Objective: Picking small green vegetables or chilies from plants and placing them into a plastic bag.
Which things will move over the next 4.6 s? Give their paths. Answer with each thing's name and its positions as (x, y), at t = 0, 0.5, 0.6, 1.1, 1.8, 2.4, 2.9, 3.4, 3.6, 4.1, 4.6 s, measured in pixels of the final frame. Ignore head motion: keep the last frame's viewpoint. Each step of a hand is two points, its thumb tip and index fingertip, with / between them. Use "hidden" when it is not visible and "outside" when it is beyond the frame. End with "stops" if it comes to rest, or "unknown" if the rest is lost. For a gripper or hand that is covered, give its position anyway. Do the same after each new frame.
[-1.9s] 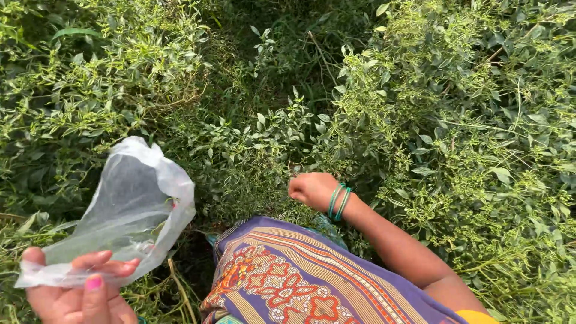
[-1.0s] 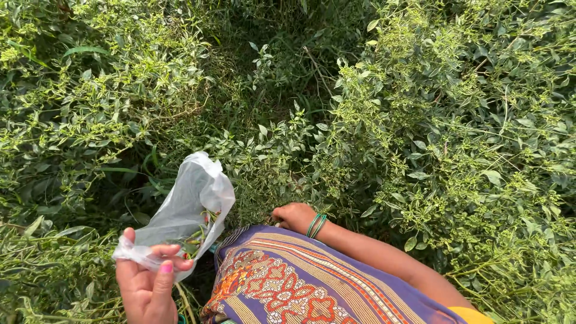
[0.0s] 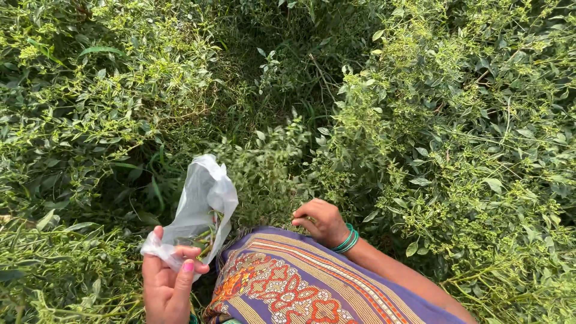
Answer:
translucent white plastic bag: (200, 209) (237, 205) (230, 210) (232, 208) (224, 199) (124, 243) (176, 203) (168, 218) (176, 219) (160, 224) (89, 264)
left hand: (187, 262)/(159, 232) (238, 271)/(216, 228) (243, 273)/(223, 231) (245, 275)/(227, 233) (228, 264)/(202, 227) (104, 288)/(40, 288) (188, 241)/(140, 225) (158, 244)/(137, 227) (165, 242)/(158, 225) (214, 246)/(207, 237) (28, 319)/(32, 316)
right hand: (292, 224)/(297, 217) (262, 241)/(252, 239) (252, 249)/(240, 246) (250, 221)/(243, 217) (244, 226)/(225, 222) (293, 189)/(290, 174) (257, 224)/(246, 201) (279, 177)/(281, 167) (259, 179)/(260, 159) (208, 236)/(200, 229) (240, 179)/(238, 145)

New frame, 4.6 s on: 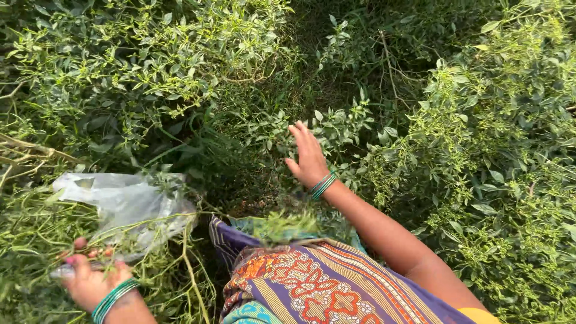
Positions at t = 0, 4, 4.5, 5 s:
right hand: (286, 160)/(292, 125) (475, 286)/(472, 283) (484, 281)/(478, 276) (455, 237)/(454, 237)

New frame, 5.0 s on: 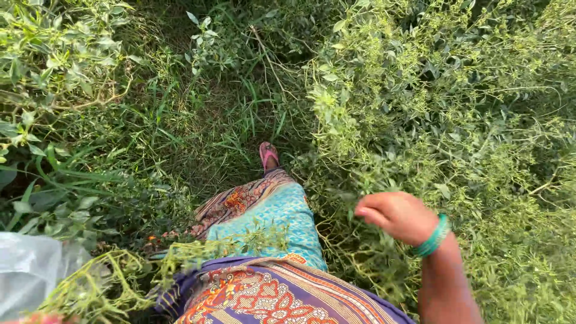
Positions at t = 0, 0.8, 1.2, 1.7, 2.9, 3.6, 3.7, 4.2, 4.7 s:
translucent white plastic bag: hidden (95, 227) (102, 235) (111, 230) (125, 217) (114, 224) (113, 224) (107, 224) (106, 222)
right hand: (358, 213)/(357, 211) (331, 178)/(320, 161) (293, 174)/(291, 170) (300, 186)/(303, 183) (262, 188)/(256, 185) (354, 138)/(354, 119) (360, 161)/(371, 137) (375, 184)/(380, 164) (363, 167)/(363, 154)

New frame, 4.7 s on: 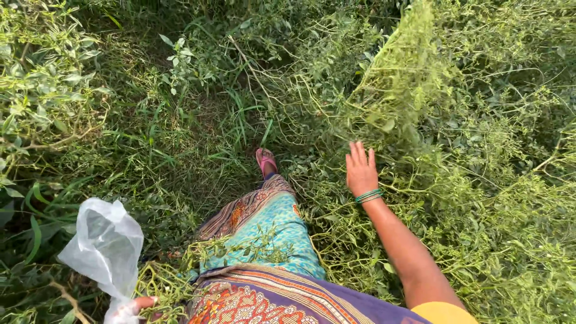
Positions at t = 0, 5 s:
translucent white plastic bag: (105, 250) (215, 214)
left hand: (158, 297)/(160, 314) (169, 253)/(154, 229)
right hand: (351, 167)/(350, 154) (305, 188)/(300, 126)

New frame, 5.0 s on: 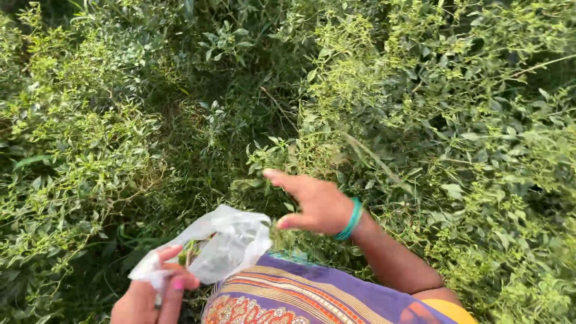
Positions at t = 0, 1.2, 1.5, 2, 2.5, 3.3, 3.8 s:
translucent white plastic bag: (219, 245) (209, 210) (207, 193) (232, 156) (250, 133) (224, 156) (234, 155)
left hand: (178, 278)/(171, 258) (170, 234)/(157, 206) (170, 241)/(163, 231) (230, 229)/(212, 213) (248, 215)/(225, 195) (267, 242)/(260, 241) (240, 253)/(242, 245)
right hand: (278, 222)/(272, 167) (240, 200)/(241, 184) (243, 169)/(239, 168) (251, 136)/(246, 126) (271, 129)/(272, 110) (248, 147)/(246, 126) (253, 145)/(253, 123)

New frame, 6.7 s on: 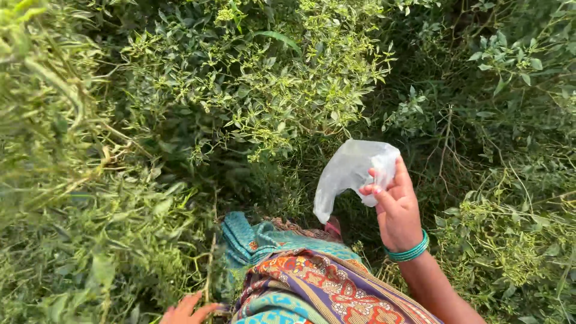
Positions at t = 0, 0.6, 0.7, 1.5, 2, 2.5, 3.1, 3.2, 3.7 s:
translucent white plastic bag: (354, 173) (362, 201) (368, 200) (377, 183) (377, 186) (366, 185) (370, 189) stops
right hand: (376, 188)/(395, 154) (387, 212)/(404, 181) (393, 212)/(410, 184) (396, 206)/(411, 188) (390, 205)/(401, 187) (385, 208)/(394, 187) (384, 212)/(393, 191) (384, 212)/(394, 192) (390, 211)/(401, 189)

